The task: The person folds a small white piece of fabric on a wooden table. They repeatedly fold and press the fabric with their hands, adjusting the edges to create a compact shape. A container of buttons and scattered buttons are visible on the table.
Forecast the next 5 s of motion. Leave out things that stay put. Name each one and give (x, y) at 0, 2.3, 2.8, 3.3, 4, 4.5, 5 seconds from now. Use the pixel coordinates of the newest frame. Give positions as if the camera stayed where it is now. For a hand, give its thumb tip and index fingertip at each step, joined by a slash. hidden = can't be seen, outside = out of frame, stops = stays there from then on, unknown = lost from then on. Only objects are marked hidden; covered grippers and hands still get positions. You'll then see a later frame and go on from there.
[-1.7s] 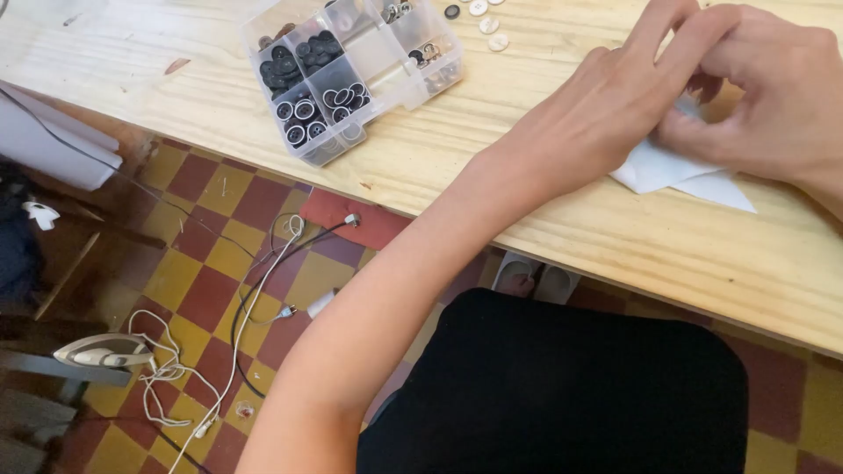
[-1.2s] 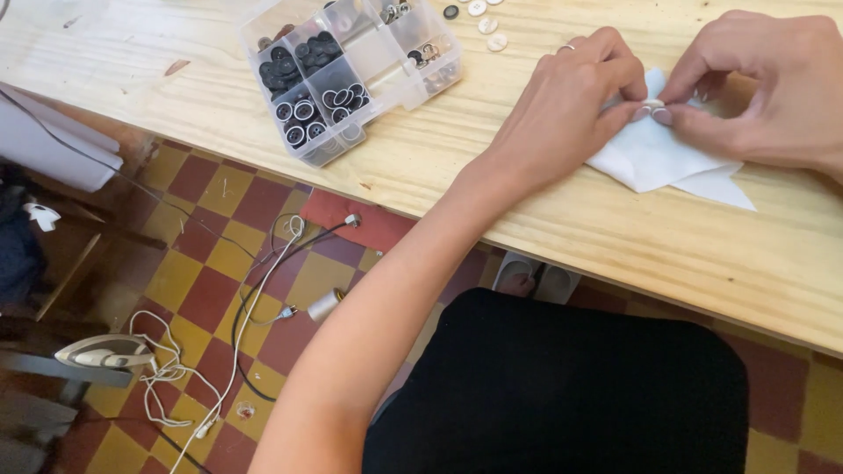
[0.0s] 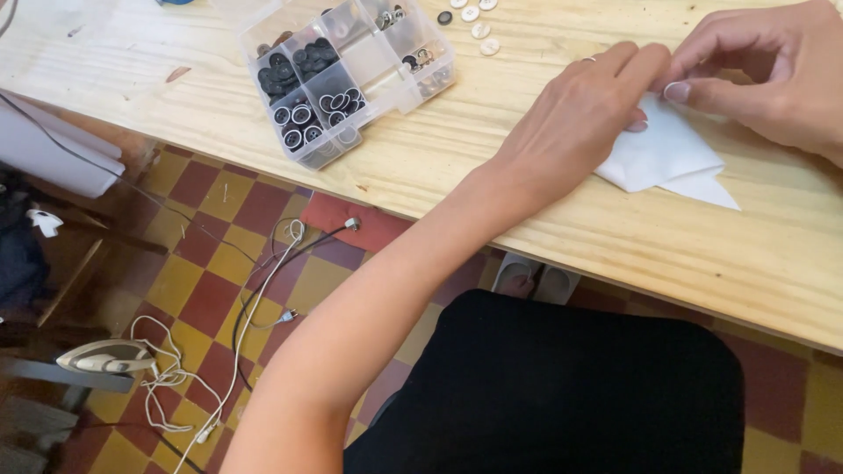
small white fabric piece: (663, 151) (661, 140) (681, 158) (670, 167) (659, 157) (621, 163) (642, 157)
small white button: (490, 46) (490, 46) (490, 46) (506, 45) (625, 129) (615, 118) (603, 105)
left hand: (618, 111)/(647, 95) (632, 83)/(636, 92) (696, 131)/(682, 125) (682, 104)/(665, 103) (592, 31)/outside (598, 52)/(610, 40) (621, 131)/(648, 98)

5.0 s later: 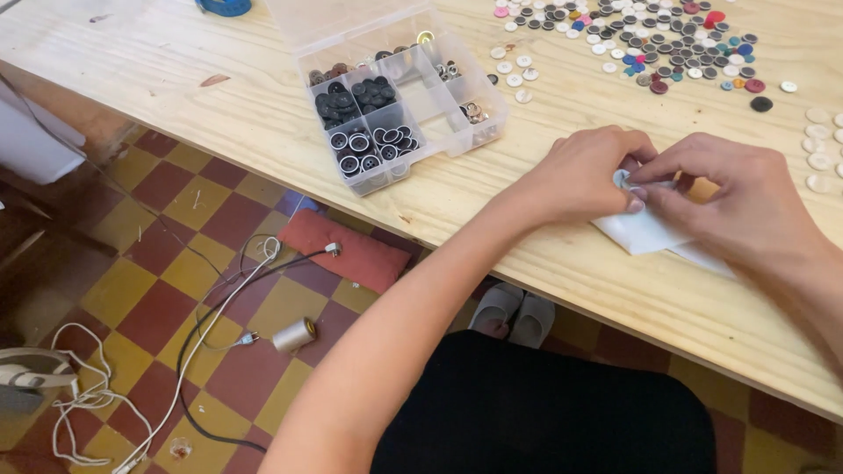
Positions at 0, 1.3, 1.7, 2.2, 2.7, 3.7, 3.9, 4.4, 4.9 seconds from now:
small white fabric piece: (645, 224) (658, 183) (692, 173) (705, 180) (699, 183) (692, 186) (686, 185) (674, 182) (651, 184)
left hand: (629, 200)/(651, 177) (676, 162)/(667, 119) (686, 174)/(699, 113) (676, 155)/(690, 121) (676, 159)/(686, 130) (688, 147)/(687, 135) (678, 139)/(673, 131) (672, 131)/(665, 123) (676, 134)/(679, 141)
right hand: (642, 192)/(635, 182) (672, 170)/(685, 138) (693, 148)/(711, 137) (694, 149)/(723, 141) (686, 151)/(681, 144) (700, 143)/(680, 149) (691, 156)/(672, 140) (686, 164)/(673, 139) (684, 152)/(684, 148)

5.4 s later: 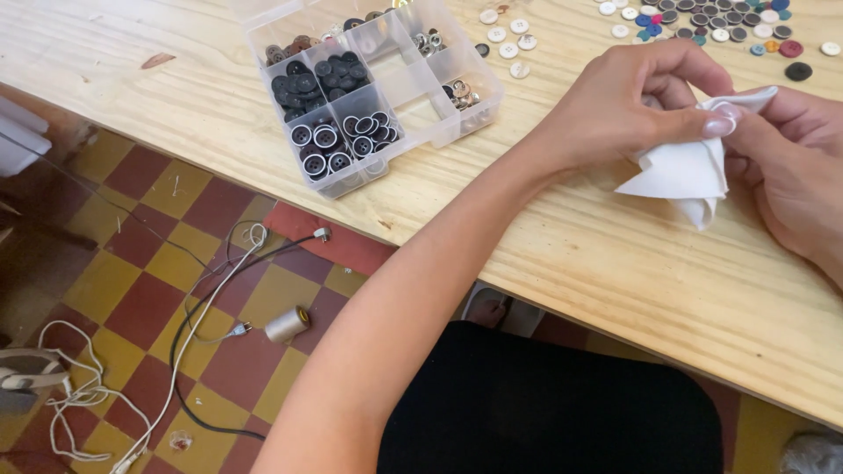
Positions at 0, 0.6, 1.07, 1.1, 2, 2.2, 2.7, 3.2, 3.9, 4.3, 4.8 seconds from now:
small white fabric piece: (688, 161) (685, 173) (677, 169) (678, 169) (681, 172) (669, 171) (678, 155) (660, 169) (657, 163) (657, 165) (677, 172)
left hand: (733, 123)/(725, 99) (724, 108)/(694, 114) (717, 110)/(691, 112) (719, 110)/(691, 112) (733, 110)/(714, 142) (721, 120)/(709, 135) (716, 118)/(703, 118) (703, 118)/(683, 124) (686, 110)/(668, 122) (698, 116)/(664, 119) (712, 128)/(667, 137)
right hand: (716, 108)/(707, 111) (712, 111)/(705, 120) (719, 107)/(707, 109) (720, 107)/(705, 109) (724, 104)/(721, 59) (713, 126)/(714, 62) (717, 108)/(721, 102) (701, 123)/(706, 108) (694, 129)/(686, 105) (696, 127)/(695, 96) (695, 129)/(706, 103)

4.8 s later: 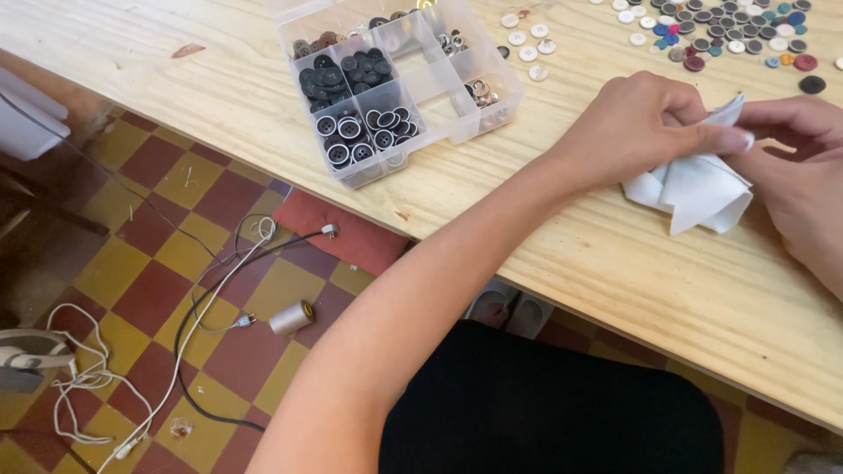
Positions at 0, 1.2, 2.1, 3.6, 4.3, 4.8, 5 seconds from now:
small white fabric piece: (693, 178) (671, 168) (683, 180) (685, 181) (681, 189) (626, 235) (624, 232)
left hand: (730, 135)/(685, 143) (743, 116)/(712, 131) (724, 140)/(730, 129) (699, 131)/(700, 89) (683, 146)/(705, 100) (632, 192)/(666, 131) (634, 179)/(666, 124)
right hand: (712, 137)/(724, 112) (718, 136)/(749, 106) (725, 129)/(757, 111) (708, 121)/(725, 93) (683, 146)/(701, 113) (625, 199)/(636, 171) (634, 193)/(644, 165)

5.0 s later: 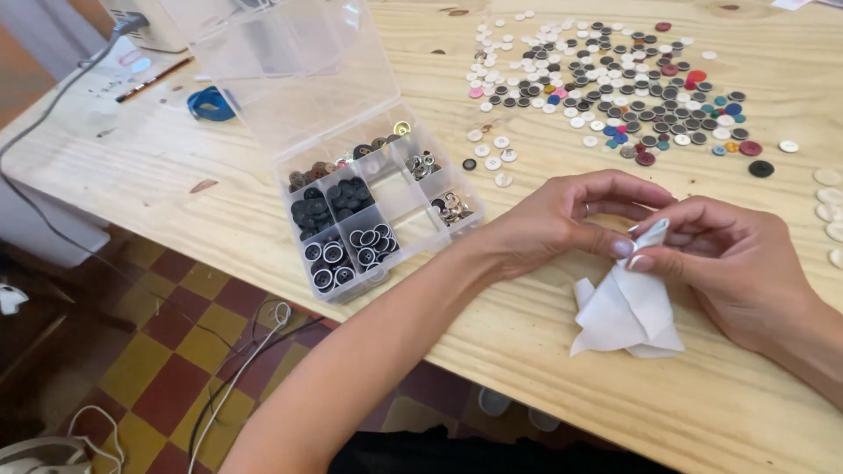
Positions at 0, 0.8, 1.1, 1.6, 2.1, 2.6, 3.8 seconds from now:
small white fabric piece: (630, 303) (640, 280) (642, 278) (643, 269) (655, 264) (634, 238) (616, 247)
left hand: (633, 254)/(663, 200) (660, 246)/(698, 202) (661, 247)/(697, 202) (657, 245)/(693, 203) (679, 223)/(694, 227) (672, 203)/(682, 191) (673, 201)/(668, 214)
right hand: (638, 263)/(646, 235) (665, 233)/(672, 218) (668, 228)/(661, 208) (668, 222)/(660, 200) (683, 216)/(681, 142) (688, 213)/(678, 152) (675, 207)/(672, 180)

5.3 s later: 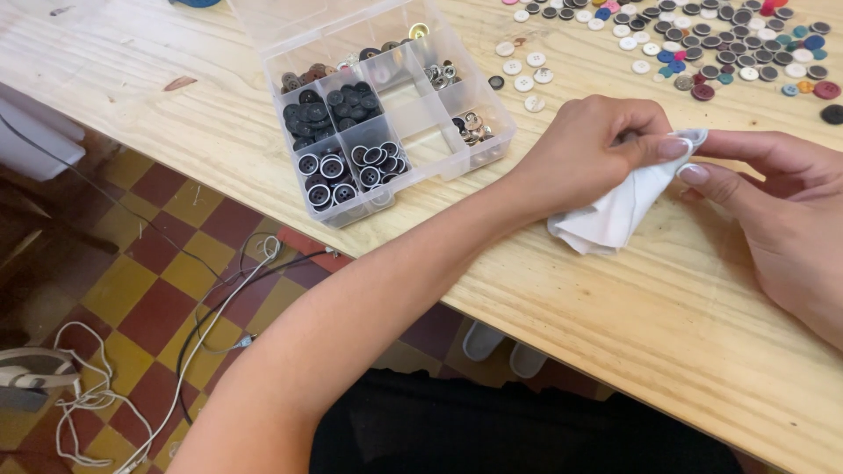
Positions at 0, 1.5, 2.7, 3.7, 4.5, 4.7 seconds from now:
small white fabric piece: (619, 201) (623, 200) (615, 202) (641, 200) (625, 234) (625, 236)
left hand: (688, 145)/(658, 169) (687, 131)/(652, 166) (688, 129)/(694, 99) (669, 161)/(661, 157) (649, 177)/(668, 178) (650, 177)/(669, 177)
right hand: (685, 164)/(689, 131) (677, 173)/(670, 130) (668, 179)/(683, 144) (742, 158)/(748, 161) (682, 253)/(625, 226) (671, 252)/(626, 230)

